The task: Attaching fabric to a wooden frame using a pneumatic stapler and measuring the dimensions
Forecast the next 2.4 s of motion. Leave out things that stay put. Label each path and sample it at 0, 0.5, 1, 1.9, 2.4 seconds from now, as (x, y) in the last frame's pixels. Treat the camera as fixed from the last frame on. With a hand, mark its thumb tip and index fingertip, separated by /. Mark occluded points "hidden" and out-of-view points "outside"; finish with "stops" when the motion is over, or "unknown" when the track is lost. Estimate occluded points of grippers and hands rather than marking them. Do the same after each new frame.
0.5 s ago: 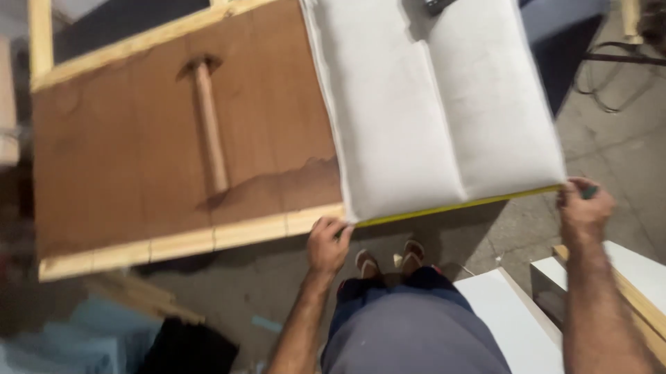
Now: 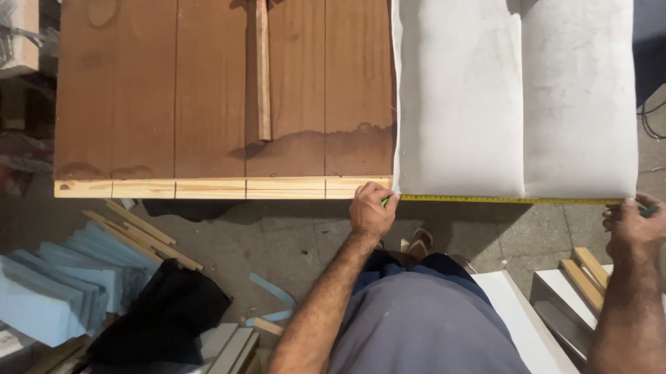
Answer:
teal marking pen: (648, 211) (540, 193) (430, 173) (430, 176) (431, 179)
right hand: (632, 197)/(638, 195) (568, 167)/(547, 166) (418, 181)/(418, 179) stops

